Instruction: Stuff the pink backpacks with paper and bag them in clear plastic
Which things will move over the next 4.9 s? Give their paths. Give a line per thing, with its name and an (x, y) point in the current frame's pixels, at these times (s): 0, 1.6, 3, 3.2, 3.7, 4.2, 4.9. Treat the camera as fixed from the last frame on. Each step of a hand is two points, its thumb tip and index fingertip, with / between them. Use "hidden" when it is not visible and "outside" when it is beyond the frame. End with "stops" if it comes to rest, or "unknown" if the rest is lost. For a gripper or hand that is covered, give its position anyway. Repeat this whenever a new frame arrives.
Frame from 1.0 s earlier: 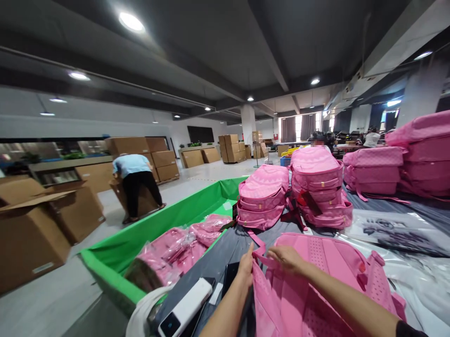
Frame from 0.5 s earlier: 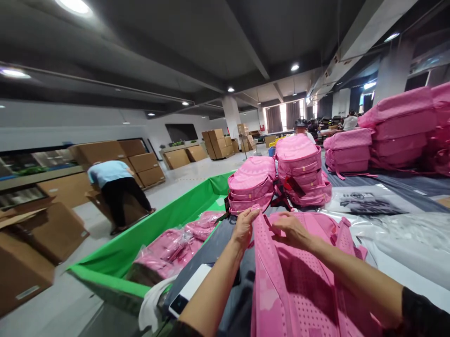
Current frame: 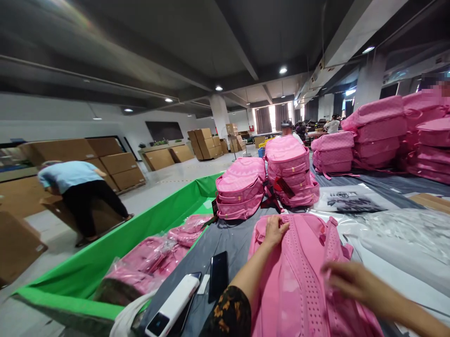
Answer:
pink backpack: (309, 286) (307, 276) (317, 312) (313, 309) (306, 285) (312, 298) (304, 281)
right hand: (322, 273)/(323, 275) (299, 219)/(302, 214) (296, 229)/(299, 226) (299, 230)/(298, 230) (307, 225)/(305, 218) (294, 267)/(291, 254) (301, 333)/(297, 332)

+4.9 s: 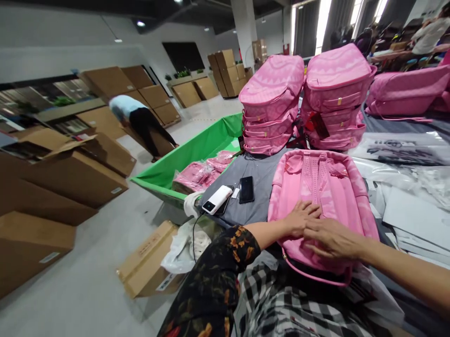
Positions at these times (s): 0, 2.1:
left hand: (316, 228)/(321, 212) (312, 190)/(307, 174)
right hand: (307, 234)/(304, 234) (397, 146)/(393, 152)

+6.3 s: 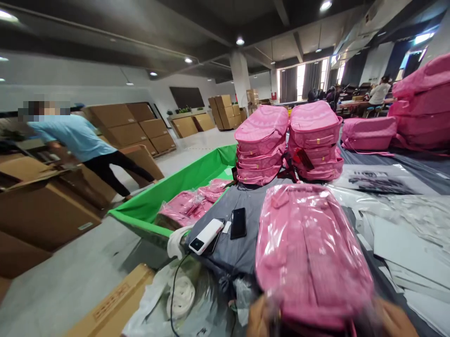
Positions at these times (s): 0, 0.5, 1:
pink backpack: (308, 248) (299, 212) (299, 212)
clear plastic bag: (309, 257) (307, 242) (305, 244)
right hand: (367, 280)/(359, 284) (391, 319)/(397, 323) (351, 297)/(346, 300)

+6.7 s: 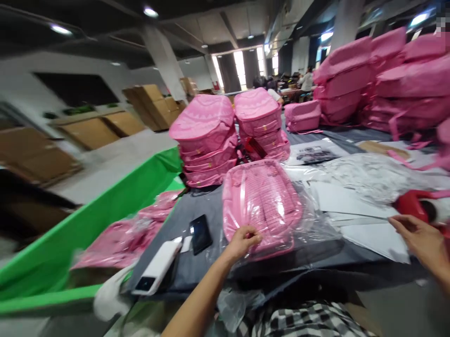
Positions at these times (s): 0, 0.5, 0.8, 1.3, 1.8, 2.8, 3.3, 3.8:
clear plastic bag: (271, 213) (266, 210) (268, 211) (269, 210) (268, 210) (267, 214) (261, 214) (270, 213)
strip of clear tape: hidden hidden outside (305, 220) (290, 208) hidden hidden hidden
strip of clear tape: hidden hidden hidden hidden hidden hidden outside (373, 238)
left hand: (265, 237)/(257, 245) (267, 237)/(258, 244) (267, 237)/(257, 244) (265, 234)/(258, 240) (267, 234)/(258, 241) (234, 242)/(233, 246) (233, 241)/(230, 242) (236, 241)/(234, 246)
right hand: (386, 218)/(391, 220) outside outside (304, 226)/(314, 228) (287, 212)/(294, 210) unknown

